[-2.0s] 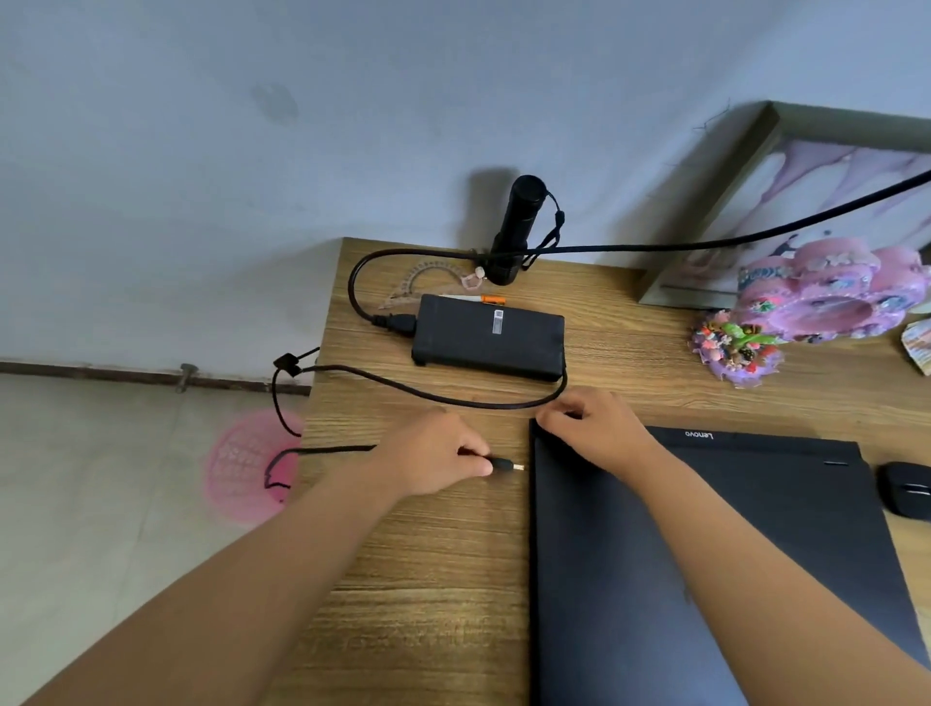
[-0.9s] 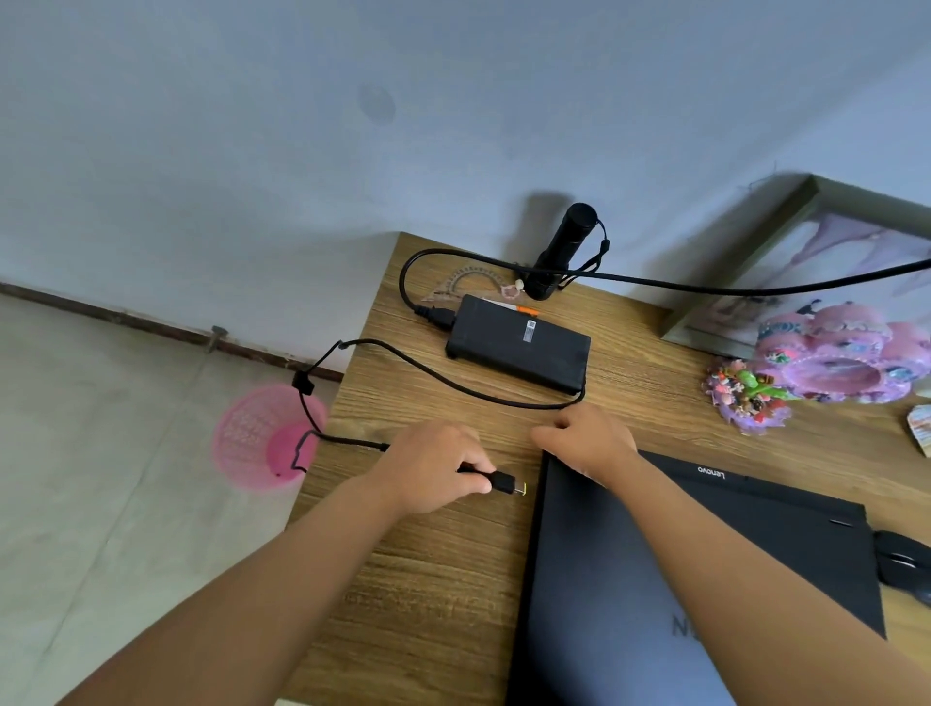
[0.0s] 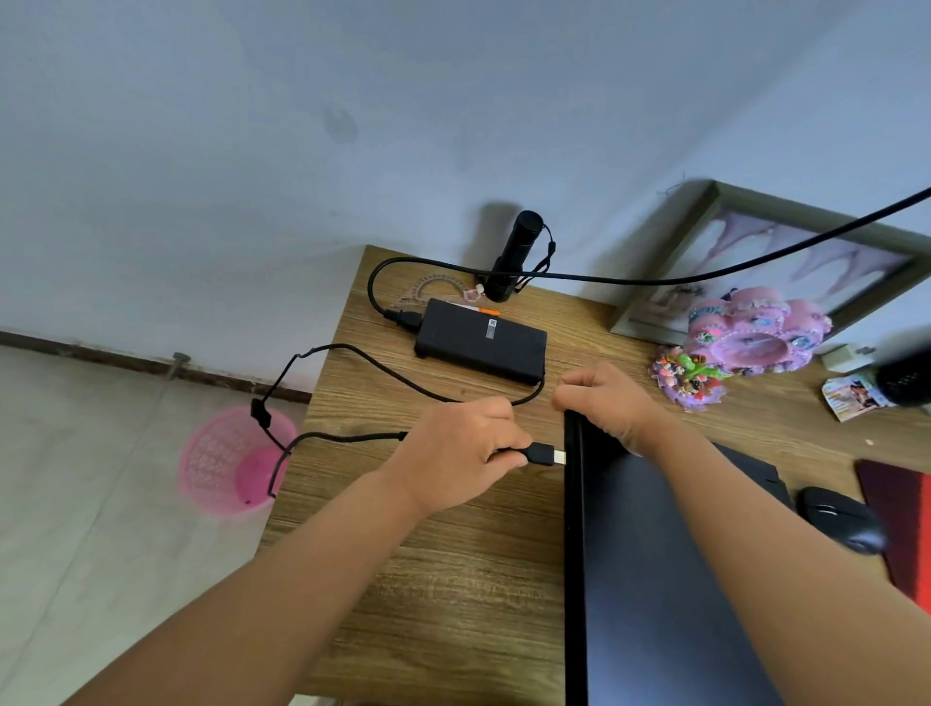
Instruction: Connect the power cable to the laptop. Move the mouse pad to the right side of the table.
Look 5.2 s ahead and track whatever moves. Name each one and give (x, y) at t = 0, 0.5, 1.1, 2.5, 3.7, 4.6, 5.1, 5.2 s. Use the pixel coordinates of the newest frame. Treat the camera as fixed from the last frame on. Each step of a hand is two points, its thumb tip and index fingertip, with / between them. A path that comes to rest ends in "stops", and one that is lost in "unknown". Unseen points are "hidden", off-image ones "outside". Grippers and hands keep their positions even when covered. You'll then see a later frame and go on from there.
black laptop power cable: (378, 437) (388, 426) (396, 410) (366, 449) (375, 451) stops
black Lenovo laptop: (691, 597) (688, 597) (687, 590) (661, 565) (650, 583) (615, 557) (644, 567) (640, 557)
left hand: (528, 454)/(535, 439) (535, 444)/(545, 430) (547, 437)/(545, 435) (493, 458)/(496, 451) (527, 458)/(526, 413) (566, 435)/(519, 408) (725, 475)/(701, 431) (732, 486)/(711, 445)
right hand: (547, 403)/(579, 415) (547, 402)/(581, 415) (544, 401)/(577, 409) (503, 416)/(523, 436) (666, 500)/(678, 492) (803, 550)/(795, 538) (821, 538)/(824, 478) (823, 542)/(825, 488)

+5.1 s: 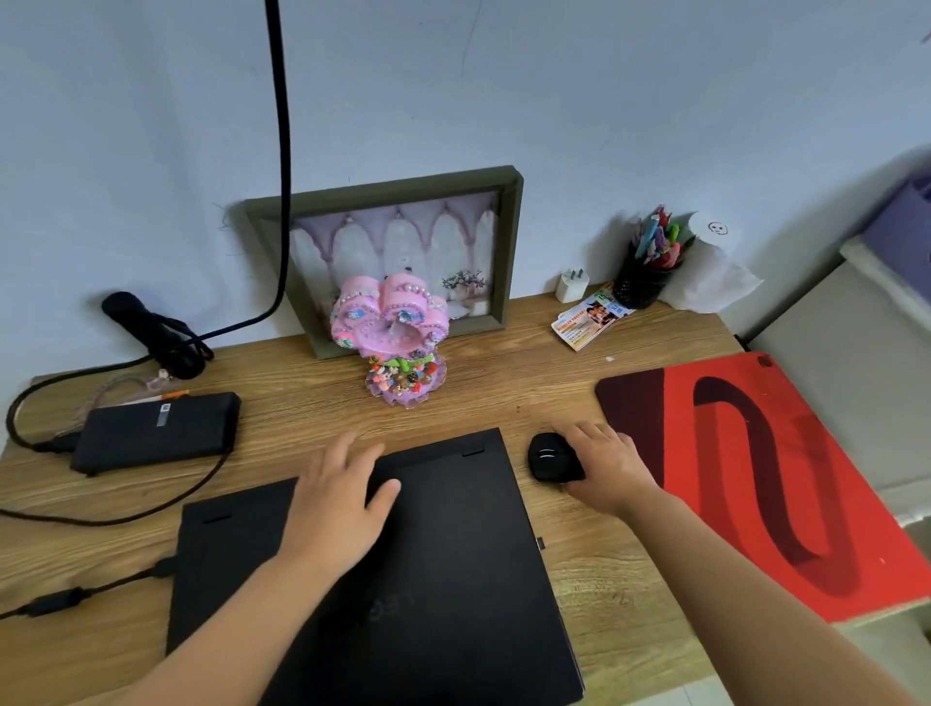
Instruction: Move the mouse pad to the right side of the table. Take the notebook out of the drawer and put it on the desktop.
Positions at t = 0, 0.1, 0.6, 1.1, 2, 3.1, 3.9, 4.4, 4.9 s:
black wireless mouse: (570, 457) (569, 460) (709, 521) (753, 541) (689, 566) (679, 563) stops
red patterned mouse pad: (756, 473) (756, 473) (756, 473) (737, 480) (662, 508) (651, 514) stops
wooden drawer: hidden hidden hidden hidden hidden hidden hidden (652, 626) (622, 609)
left hand: (394, 474)/(377, 434) (402, 482)/(391, 444) (593, 536)/(588, 492) (693, 519)/(657, 477) (593, 507)/(556, 476) (618, 602)/(598, 539) outside (637, 686)/(640, 654) (606, 657)/(610, 623)
right hand: (560, 481)/(553, 418) (557, 485)/(557, 427) (684, 537)/(715, 490) (747, 521)/(776, 484) (790, 514)/(790, 466) (657, 575)/(690, 510) outside/(763, 684) (657, 675)/(656, 651) (631, 641)/(631, 608)

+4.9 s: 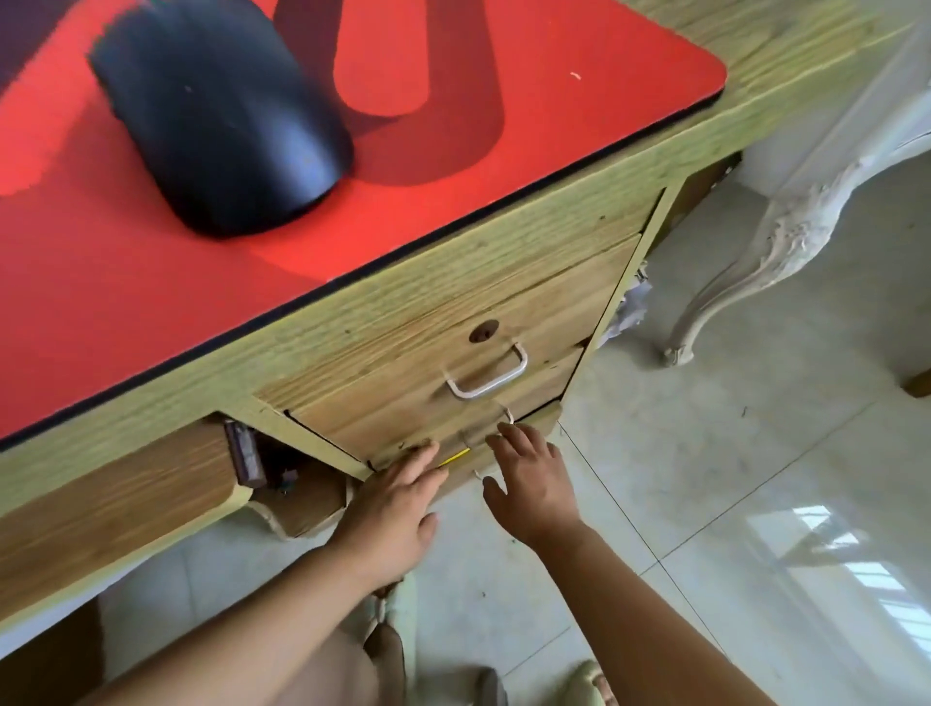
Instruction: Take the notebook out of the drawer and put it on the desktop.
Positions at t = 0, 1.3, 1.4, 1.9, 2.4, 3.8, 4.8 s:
wooden drawer: (473, 434) (531, 491) (531, 499) (540, 526) stops
black diary notebook: hidden (514, 509) (514, 509) (514, 509) (514, 509) (512, 504) (628, 661)
pen with translucent cap: hidden outside outside outside (460, 562) (579, 491) hidden
left hand: (441, 504)/(449, 456) (504, 635)/(504, 583) (507, 644)/(506, 598) (488, 601)/(491, 578) (414, 531)/(445, 507) (496, 528)/(497, 493) (570, 625)/(488, 521)
right hand: (486, 471)/(486, 429) (553, 607)/(558, 544) (556, 606)/(566, 557) (551, 567)/(573, 581) (481, 555)/(480, 531) (543, 491)/(582, 433) (684, 577)/(728, 599)

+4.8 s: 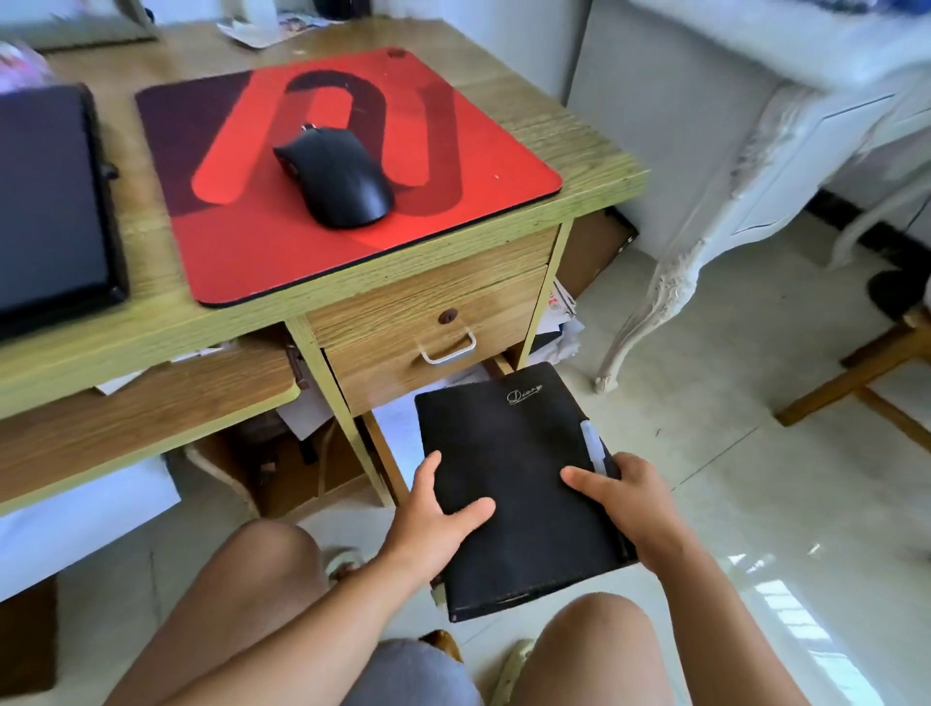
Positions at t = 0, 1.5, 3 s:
black wireless mouse: (335, 175) (335, 175) (276, 176)
black diary notebook: (519, 488) (666, 66) (455, 93)
pen with translucent cap: (601, 463) outside outside
left hand: (492, 498)/(443, 446) (579, 97)/outside (402, 124)/(376, 98)
right hand: (563, 468)/(590, 485) (780, 63)/(779, 99) (391, 66)/(424, 77)

